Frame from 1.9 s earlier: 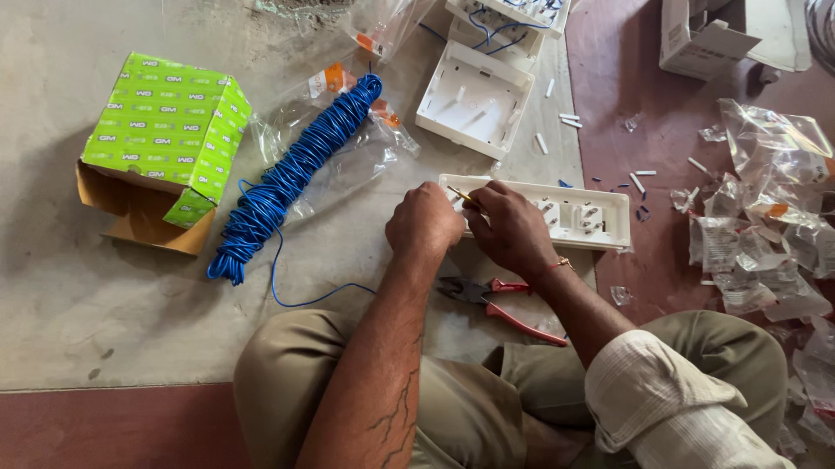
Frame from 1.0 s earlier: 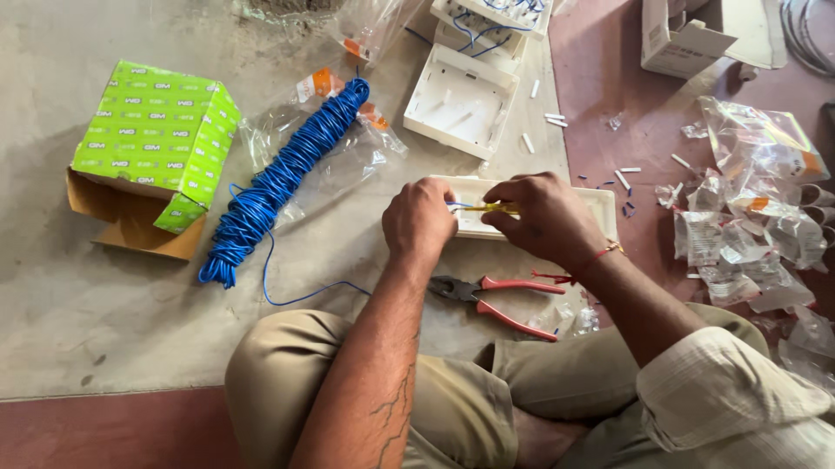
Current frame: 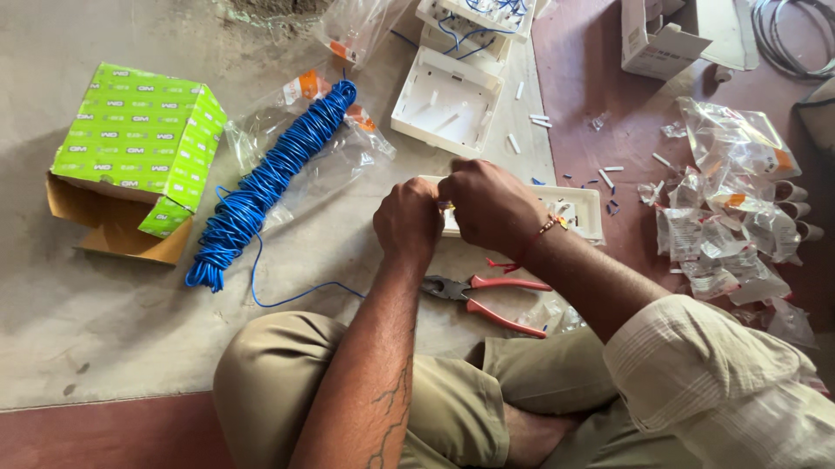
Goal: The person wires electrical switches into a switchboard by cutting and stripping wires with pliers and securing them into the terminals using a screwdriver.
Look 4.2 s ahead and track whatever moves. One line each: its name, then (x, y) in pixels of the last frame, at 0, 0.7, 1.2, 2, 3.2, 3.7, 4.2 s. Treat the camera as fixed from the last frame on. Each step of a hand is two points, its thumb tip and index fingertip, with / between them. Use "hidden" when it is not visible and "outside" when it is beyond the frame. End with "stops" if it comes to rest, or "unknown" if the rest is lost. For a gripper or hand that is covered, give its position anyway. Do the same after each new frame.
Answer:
small yellow screwdriver: (449, 205) (465, 196) (450, 196) (495, 203) stops
loose strand of blue wire: (333, 281) (315, 272) (329, 263) (327, 263) (347, 269) stops
left hand: (433, 194)/(438, 199) (425, 161)/(406, 171) (418, 186)/(417, 186) (419, 203)/(418, 209) (431, 207)/(427, 213) (445, 202)/(436, 191) (443, 200)/(436, 190)
right hand: (462, 209)/(449, 205) (447, 209)/(460, 200) (445, 210)/(453, 202) (476, 223)/(490, 201) (478, 222)/(492, 200) (476, 221)/(489, 201) (480, 205)/(477, 193)

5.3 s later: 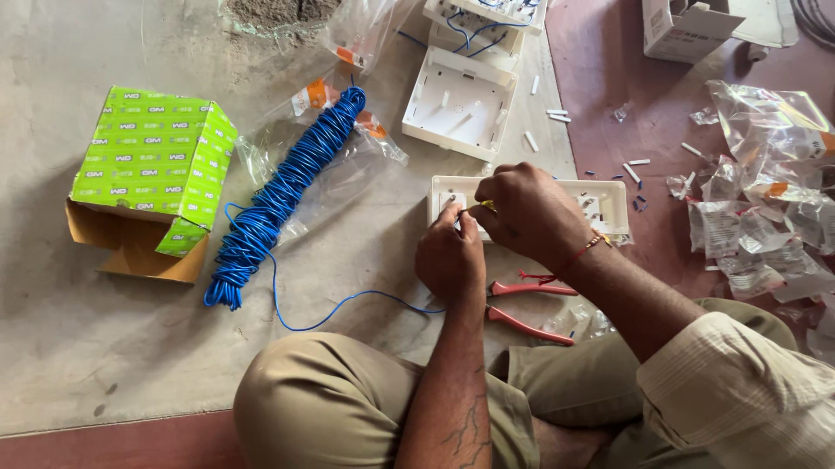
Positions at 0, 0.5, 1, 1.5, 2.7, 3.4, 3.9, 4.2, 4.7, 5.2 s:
loose strand of blue wire: (368, 292) (368, 295) (360, 293) (369, 297) (367, 301) (368, 304) stops
left hand: (466, 215)/(456, 206) (460, 211)/(455, 204) (467, 212)/(460, 204) (469, 211)/(460, 203) (473, 212)/(466, 203) (478, 216)/(473, 212) (465, 225)/(465, 226) (472, 236)/(453, 216) (492, 255)/(460, 195) (491, 256)/(469, 201)
right hand: (477, 215)/(487, 208) (481, 209)/(481, 208) (481, 212)/(483, 200) (480, 218)/(480, 207) (476, 208)/(474, 203) (481, 209)/(483, 206) (473, 231)/(484, 215) (478, 233)/(483, 219) (478, 213)/(489, 216) (484, 213)/(488, 210)

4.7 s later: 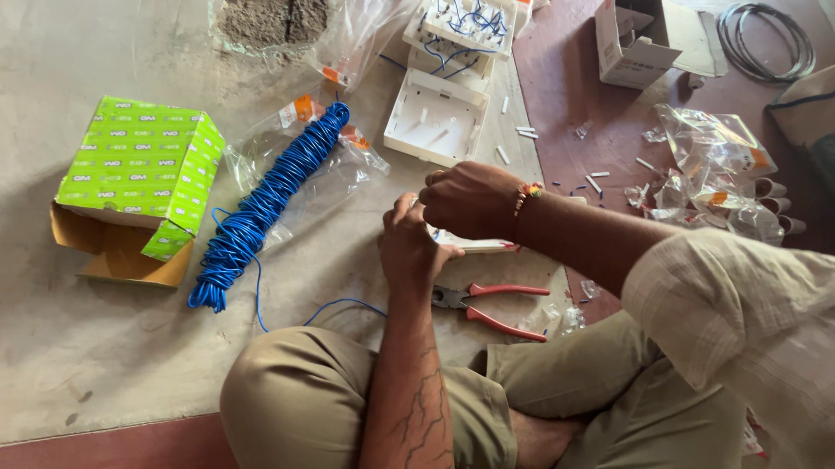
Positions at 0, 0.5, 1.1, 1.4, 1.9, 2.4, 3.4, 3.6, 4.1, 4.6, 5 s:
loose strand of blue wire: (343, 300) (343, 300) (343, 300) (343, 300) (343, 300) (343, 300) (343, 300) (343, 300) (343, 300) (333, 315) (349, 313)
left hand: (459, 257)/(429, 202) (459, 257)/(438, 207) (459, 259)/(437, 212) (462, 254)/(436, 194) (457, 258)/(442, 201) (458, 258)/(441, 236) (449, 252)/(436, 223) (451, 259)/(442, 222) (439, 262)/(431, 223) (407, 287)/(398, 271) (415, 291)/(411, 265)
right hand: (446, 216)/(457, 219) (452, 217)/(455, 214) (445, 224)/(438, 211) (453, 226)/(468, 219) (456, 229)/(461, 215) (459, 228)/(460, 220) (449, 235)/(449, 230) (438, 232)/(461, 230) (489, 290)/(480, 276) (484, 260)/(483, 244) (481, 259)/(479, 256)

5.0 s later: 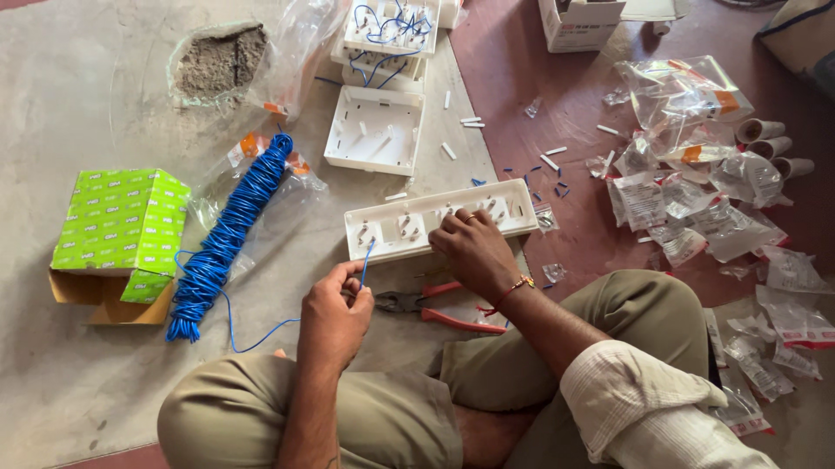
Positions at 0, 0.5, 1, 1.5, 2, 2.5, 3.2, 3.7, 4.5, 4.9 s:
long white switchboard: (441, 221) (446, 223) (448, 219) (448, 219) (448, 219) (460, 218) (445, 221) stops
loose strand of blue wire: (287, 320) (281, 310) (291, 295) (295, 287) (301, 240) (292, 236) (291, 238) (305, 241) stops
left hand: (367, 290)/(364, 266) (364, 275)/(367, 257) (387, 280)/(388, 261) (396, 287)/(400, 269) (398, 207)/(391, 206) (386, 205)/(379, 207) (392, 207)/(388, 206) (405, 211)/(399, 214) (409, 220)/(400, 221) (409, 219)/(400, 219)
right hand: (441, 250)/(439, 247) (443, 250)/(445, 249) (411, 281)/(391, 258) (399, 272)/(393, 259) (404, 253)/(404, 239) (425, 256)/(427, 230) (424, 254)/(415, 246) (422, 243)/(423, 235) (451, 316)/(449, 282) (443, 332)/(440, 308)

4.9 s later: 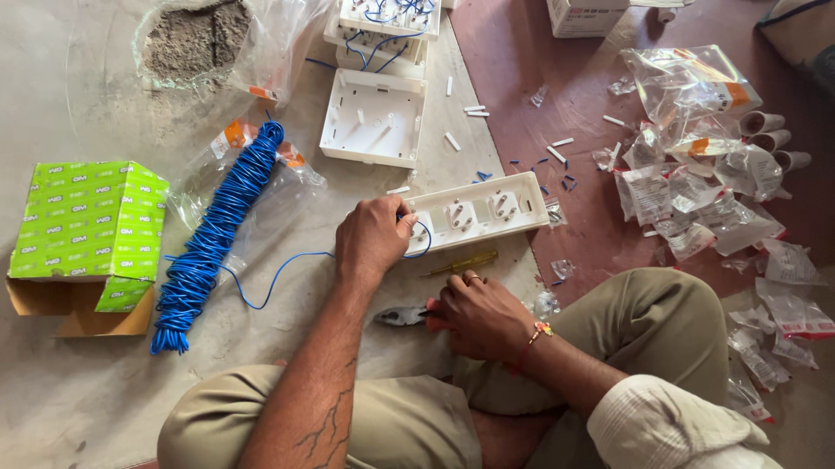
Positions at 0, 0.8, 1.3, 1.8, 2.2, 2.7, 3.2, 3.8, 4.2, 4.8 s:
red-handled pliers: (437, 317) (440, 279) (436, 273) (439, 273) (446, 271) (464, 261) (486, 227) (463, 250) (460, 258) (451, 259)
loose strand of blue wire: (304, 254) (308, 259) (313, 249) (314, 248) (312, 236) (288, 273) (297, 291) (318, 277) (312, 280) (318, 276)
left hand: (415, 217)/(405, 216) (412, 216)/(407, 215) (418, 222)/(412, 222) (420, 223)/(410, 221) (415, 220)/(412, 223) (380, 211)/(375, 201) (407, 273)/(389, 255) (414, 237)/(417, 235) (402, 225)/(410, 225) (409, 229)/(417, 231)
right hand: (454, 334)/(450, 308) (448, 321)/(428, 291) (441, 304)/(430, 286) (438, 299)/(435, 300) (438, 301)/(432, 287) (479, 294)/(446, 281) (490, 254)/(474, 236) (483, 285)/(472, 282) (469, 289)/(465, 290) (459, 287)/(464, 286)

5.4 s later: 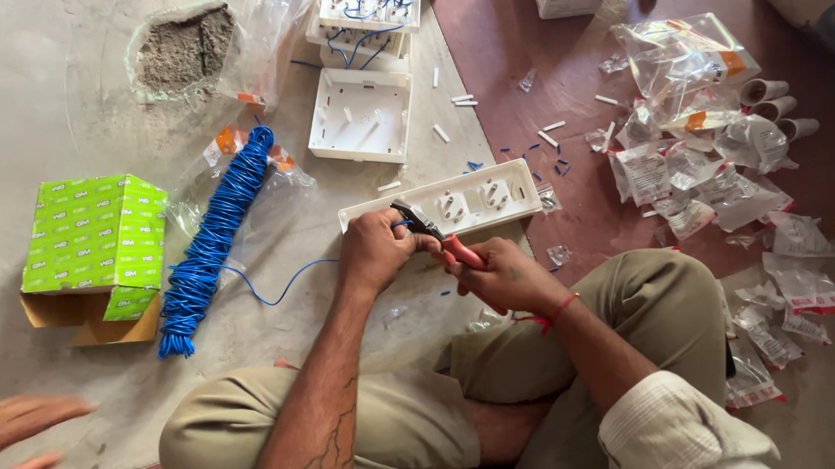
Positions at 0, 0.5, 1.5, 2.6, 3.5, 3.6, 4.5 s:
red-handled pliers: (447, 248) (442, 245) (453, 232) (438, 235) (445, 229) (449, 230) (459, 233)
loose strand of blue wire: (314, 262) (320, 259) (308, 246) (304, 239) (316, 237) (319, 231) (290, 271)
left hand: (438, 244)/(405, 242) (414, 219)/(387, 237) (386, 184)/(395, 184) (393, 190)/(384, 182) (409, 203)/(414, 211) (418, 196)/(414, 208) (373, 185)/(360, 210)
right hand: (453, 265)/(454, 280) (440, 260)/(427, 279) (453, 253)/(447, 257) (437, 258)/(434, 270) (451, 251)/(450, 229) (448, 251)/(454, 235) (455, 247)/(457, 254)

